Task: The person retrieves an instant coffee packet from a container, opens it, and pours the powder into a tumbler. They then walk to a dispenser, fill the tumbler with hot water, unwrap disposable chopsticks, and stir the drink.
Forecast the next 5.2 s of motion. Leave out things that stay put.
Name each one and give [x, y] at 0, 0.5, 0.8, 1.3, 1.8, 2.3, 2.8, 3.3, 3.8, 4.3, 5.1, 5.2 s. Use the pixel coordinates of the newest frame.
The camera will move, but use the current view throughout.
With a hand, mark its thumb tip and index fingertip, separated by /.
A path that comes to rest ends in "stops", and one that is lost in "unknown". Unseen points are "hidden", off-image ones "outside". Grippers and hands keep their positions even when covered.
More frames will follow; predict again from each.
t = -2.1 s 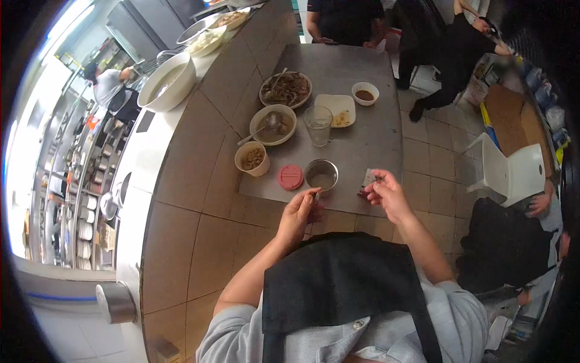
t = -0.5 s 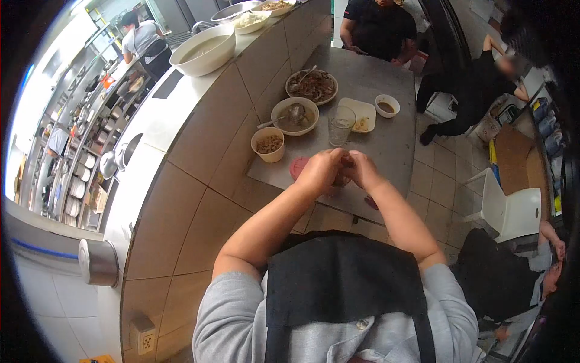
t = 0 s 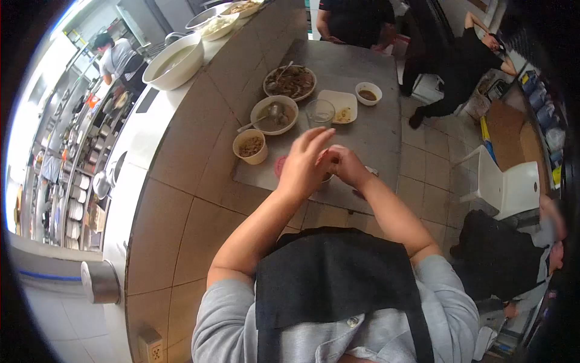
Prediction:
red coffee sachet: [347, 148] [368, 140] [400, 161] [407, 167] [380, 177] hidden hidden hidden hidden hidden hidden hidden
silver and brown packet: [366, 181] [366, 181] [373, 175] [374, 180] [365, 186] [366, 190] [370, 193] [369, 195] [364, 206] [321, 215] [267, 209] [268, 220]
left hand: [326, 155]/[329, 131] [360, 207]/[358, 189] [377, 186]/[357, 161] [371, 189]/[367, 163] [363, 197]/[364, 168] [367, 198]/[364, 169] [368, 203]/[369, 175] [370, 204]/[367, 176] [366, 217]/[363, 203] [325, 215]/[323, 204] [273, 186]/[279, 188] [279, 197]/[278, 185]
right hand: [320, 165]/[320, 156] [367, 136]/[363, 143] [397, 156]/[395, 162] [401, 166]/[401, 168] [370, 183]/[375, 175] [397, 174]/[395, 164] [377, 184]/[376, 181] [380, 185]/[375, 178] [372, 203]/[369, 197] [328, 211]/[325, 207] [308, 180]/[326, 147] [306, 185]/[322, 151]

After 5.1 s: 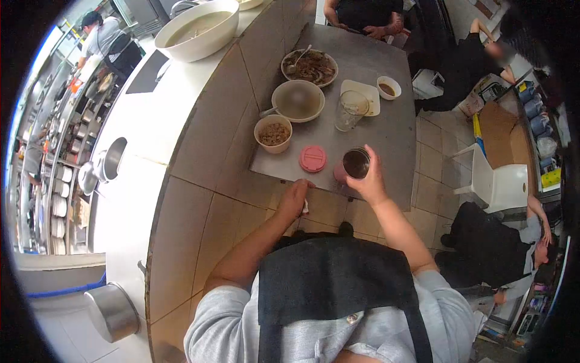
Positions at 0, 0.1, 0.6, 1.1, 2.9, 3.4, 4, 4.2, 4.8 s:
pink steel tumbler: [353, 166] [353, 171] [302, 212] [295, 231] [447, 317] [418, 351] outside outside outside
pink tumbler lid: [313, 159] [313, 159] [313, 159] [307, 159] hidden hidden outside outside outside
silver and brown packet: [304, 206] [306, 217] [298, 243] hidden hidden hidden hidden hidden hidden
left hand: [309, 180]/[311, 182] [316, 192]/[309, 179] [313, 229]/[289, 189] [302, 238]/[270, 217] [427, 333]/[446, 324] [411, 352]/[413, 355] outside outside outside
right hand: [345, 174]/[366, 143] [345, 180]/[364, 147] [308, 231]/[298, 184] [301, 170]/[297, 151] [347, 331]/[344, 333] [323, 345]/[320, 341] outside outside outside

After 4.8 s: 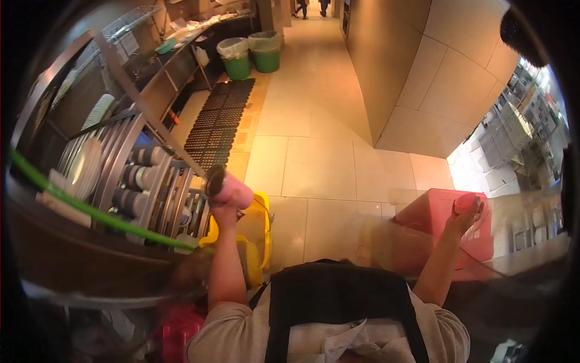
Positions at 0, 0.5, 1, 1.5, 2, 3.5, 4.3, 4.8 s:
pink steel tumbler: [229, 189] [250, 119] [260, 82] [278, 40] [276, 29] [265, 18] [271, 18] [290, 4]
pink tumbler lid: [467, 204] [426, 123] [334, 96] hidden hidden hidden hidden hidden
silver and brown packet: hidden [262, 138] [270, 95] [283, 47] [282, 34] hidden hidden hidden
left hand: [237, 189]/[219, 179] [260, 118]/[243, 115] [270, 83]/[255, 80] [285, 41]/[278, 39] [281, 29]/[276, 29] [269, 18]/[263, 18] [274, 17]/[270, 19] [293, 4]/[291, 4]
right hand: [479, 196]/[477, 195] [433, 118]/[428, 117] [330, 95]/[334, 98] [353, 112]/[358, 116] [329, 63]/[333, 65] [309, 32]/[312, 35] [318, 34]/[320, 35] [307, 21]/[309, 23]

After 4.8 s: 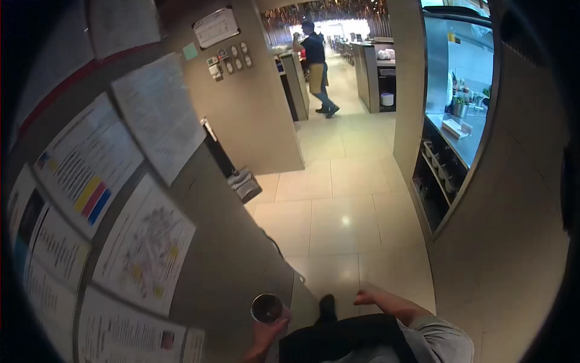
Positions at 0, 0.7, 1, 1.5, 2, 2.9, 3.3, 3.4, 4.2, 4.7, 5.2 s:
pink steel tumbler: [269, 310] [328, 156] [336, 134] [337, 106] [348, 90] [359, 77] [370, 69] [371, 68] [391, 62] [401, 57] [402, 56]
pink tumbler lid: hidden hidden hidden hidden hidden hidden hidden [396, 99] [405, 83] [418, 78] [415, 64]
left hand: [283, 314]/[276, 308] [338, 162]/[327, 151] [346, 140]/[333, 128] [341, 108]/[335, 104] [351, 92]/[343, 88] [361, 79]/[359, 77] [372, 70]/[370, 69] [374, 69]/[372, 68] [393, 62]/[392, 61] [403, 58]/[401, 57] [404, 56]/[401, 55]
right hand: [352, 302]/[356, 294] [402, 241]/[407, 239] [393, 187]/[398, 186] [383, 144]/[387, 146] [379, 104]/[380, 107] [379, 91]/[382, 92] [391, 98]/[392, 101] [393, 99]/[393, 102] [408, 83]/[405, 85] [420, 77]/[418, 80] [417, 64]/[416, 65]

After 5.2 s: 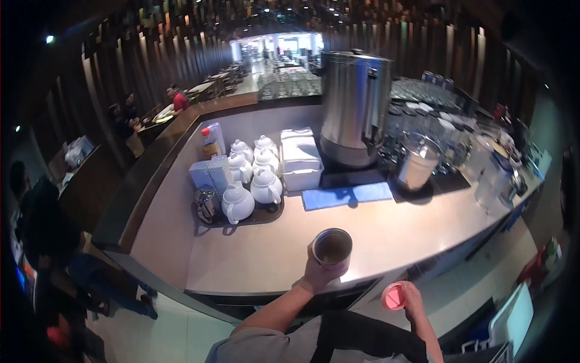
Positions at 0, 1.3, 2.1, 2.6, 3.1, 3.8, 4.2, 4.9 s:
pink steel tumbler: [332, 250] [350, 224] [372, 183] [367, 171] [365, 166] stops
pink tumbler lid: [394, 297] [401, 208] [390, 185] stops
left hand: [346, 264]/[327, 236] [367, 232]/[346, 219] [382, 193]/[361, 171] [378, 182]/[355, 162] [376, 176]/[356, 157] [376, 175]/[361, 160] stops
right hand: [405, 282]/[398, 283] [404, 196]/[402, 197] [394, 190]/[393, 190] [395, 169]/[395, 166] [372, 128]/[372, 124] [374, 126]/[374, 128] stops

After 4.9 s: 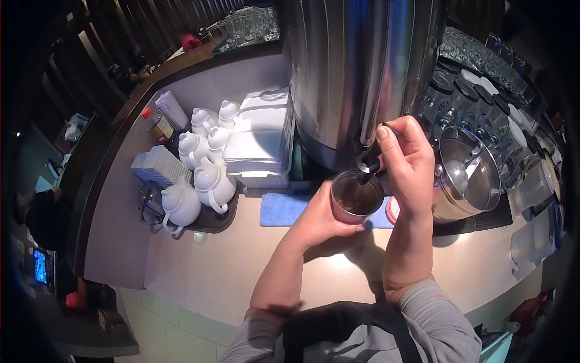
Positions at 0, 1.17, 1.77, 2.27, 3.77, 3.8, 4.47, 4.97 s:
pink steel tumbler: [355, 197] [354, 183] [359, 184] [358, 186] [354, 201] [355, 201] [360, 195] [359, 191]
left hand: [363, 227]/[346, 180] [372, 204]/[334, 166] [373, 205]/[336, 169] [375, 206]/[350, 170] [359, 229]/[343, 182] [360, 229]/[344, 181] [364, 221]/[352, 181] [369, 216]/[344, 178]

